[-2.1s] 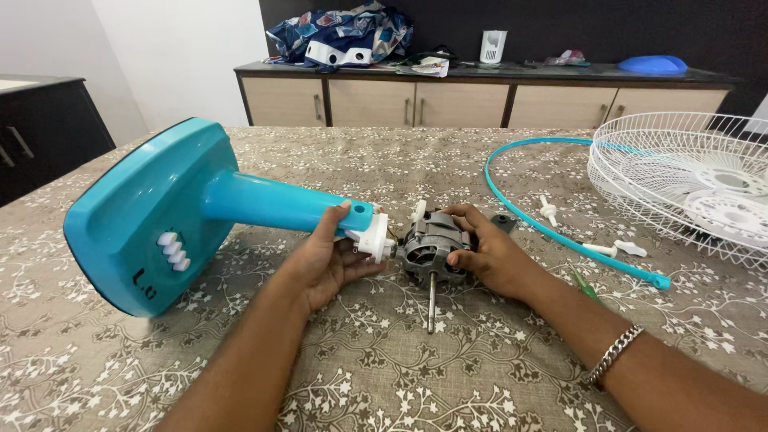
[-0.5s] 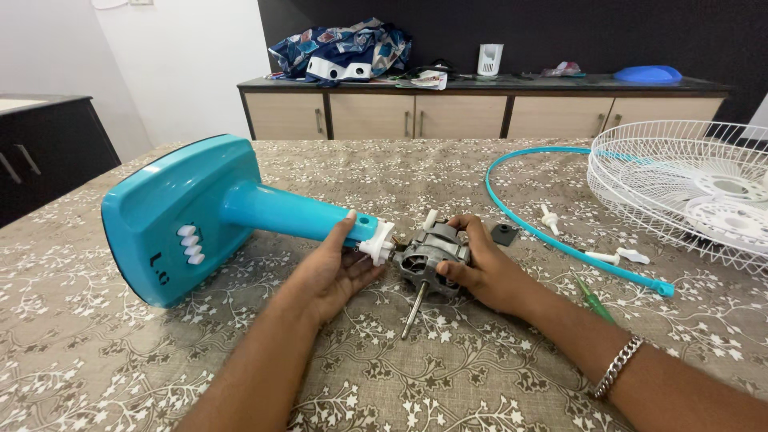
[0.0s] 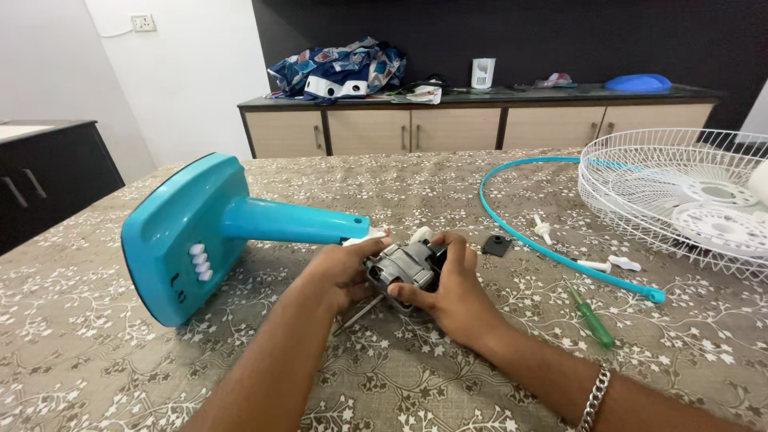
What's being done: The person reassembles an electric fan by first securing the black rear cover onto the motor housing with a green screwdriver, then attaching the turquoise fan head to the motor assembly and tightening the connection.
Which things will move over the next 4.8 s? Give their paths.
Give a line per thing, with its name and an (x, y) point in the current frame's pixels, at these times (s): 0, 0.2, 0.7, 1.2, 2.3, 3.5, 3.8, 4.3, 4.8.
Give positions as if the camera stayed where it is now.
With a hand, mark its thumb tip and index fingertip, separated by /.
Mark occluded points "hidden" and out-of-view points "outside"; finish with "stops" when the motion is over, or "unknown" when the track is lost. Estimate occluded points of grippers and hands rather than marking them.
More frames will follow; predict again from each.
turquoise fan base with neck: (216, 230) (224, 230) (241, 225) stops
gray metal fan motor: (403, 269) (396, 265) (389, 259) (405, 253) (407, 256) (406, 260) (408, 256) (406, 256) (382, 263)
small black cover plate: (496, 245) (496, 245) (496, 245) (484, 234) (467, 243) (423, 259) (444, 240) (473, 256) (473, 256)
left hand: (386, 240)/(388, 244) (381, 232)/(379, 244) (355, 211)/(327, 210) (405, 295)/(404, 204) (414, 298)/(413, 223) (401, 295)/(408, 219) (404, 290)/(406, 220) (410, 286)/(401, 224) (292, 199)/(303, 200)
right hand: (392, 291)/(439, 241) (404, 281)/(437, 237) (446, 263)/(442, 242) (469, 244)/(472, 229) (474, 237)/(468, 229) (437, 260)/(431, 254) (459, 235)/(458, 232) (509, 228)/(511, 226) (544, 232)/(555, 203)

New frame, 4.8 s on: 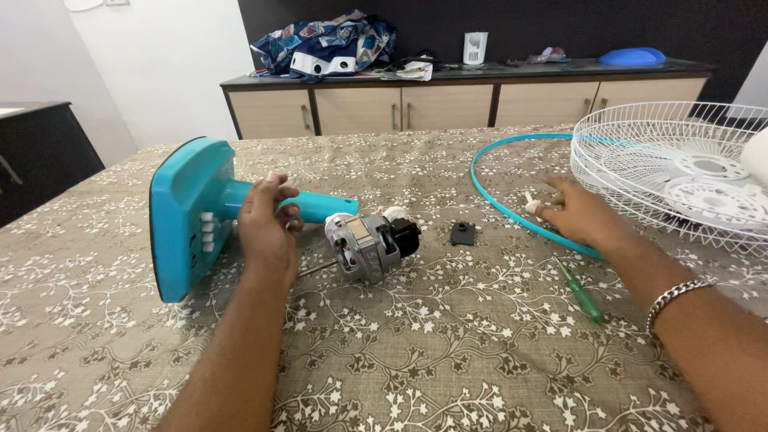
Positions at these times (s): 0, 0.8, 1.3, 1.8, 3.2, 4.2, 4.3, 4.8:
gray metal fan motor: (370, 246) (383, 239) (377, 251) (384, 254) stops
small black cover plate: (462, 234) (462, 234) hidden hidden hidden (461, 230) (457, 223) (443, 206)
white plastic gear shaft: (533, 205) (463, 194) (429, 236) (437, 238) (436, 236) (488, 218) (487, 213) (469, 207)
left hand: (273, 181)/(285, 182) (399, 270)/(383, 205) (402, 226)/(391, 190) (395, 210)/(400, 206) (386, 206)/(393, 202) (402, 215)/(398, 204) (412, 211)/(407, 193) (437, 220)/(435, 191)
right hand: (535, 210)/(547, 180) (469, 200)/(460, 194) (434, 239)/(426, 227) (438, 245)/(429, 237) (438, 244)/(438, 230) (458, 233)/(465, 223) (456, 227)/(461, 219) (465, 182)/(446, 195)

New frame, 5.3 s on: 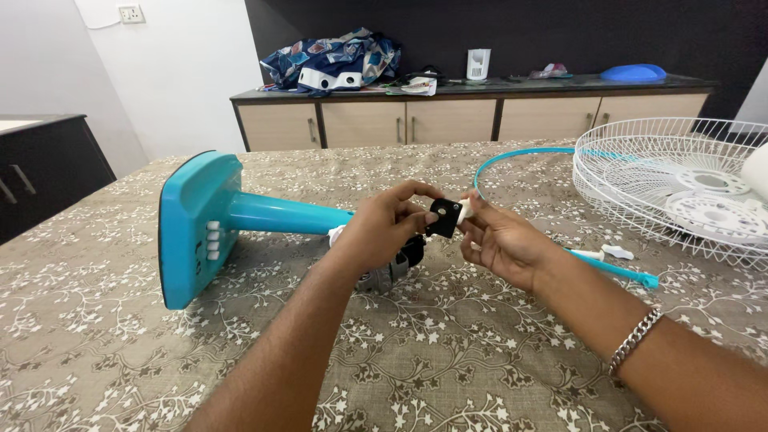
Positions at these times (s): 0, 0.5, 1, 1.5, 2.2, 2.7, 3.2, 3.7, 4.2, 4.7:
small black cover plate: (444, 217) (445, 228) (445, 226) (439, 209) (445, 222) (448, 227) (431, 272) (423, 266) (419, 268) (416, 262)
white plastic gear shaft: (464, 209) (460, 204) (471, 192) (457, 208) (444, 212) (435, 231) (426, 252) (418, 248) stops
left hand: (432, 220)/(437, 198) (432, 224)/(439, 208) (432, 224)/(439, 208) (425, 210)/(432, 191) (434, 223)/(441, 204) (437, 233)/(442, 210) (392, 218)/(394, 208) (390, 220)/(394, 218) stops
right hand: (478, 193)/(461, 202) (473, 188)/(450, 202) (477, 185)/(463, 184) (463, 215)/(452, 193) (457, 221)/(461, 207) (455, 225)/(464, 206) (440, 272)/(422, 246) (437, 267)/(428, 251) (427, 271)/(432, 256) (423, 263)/(429, 252)

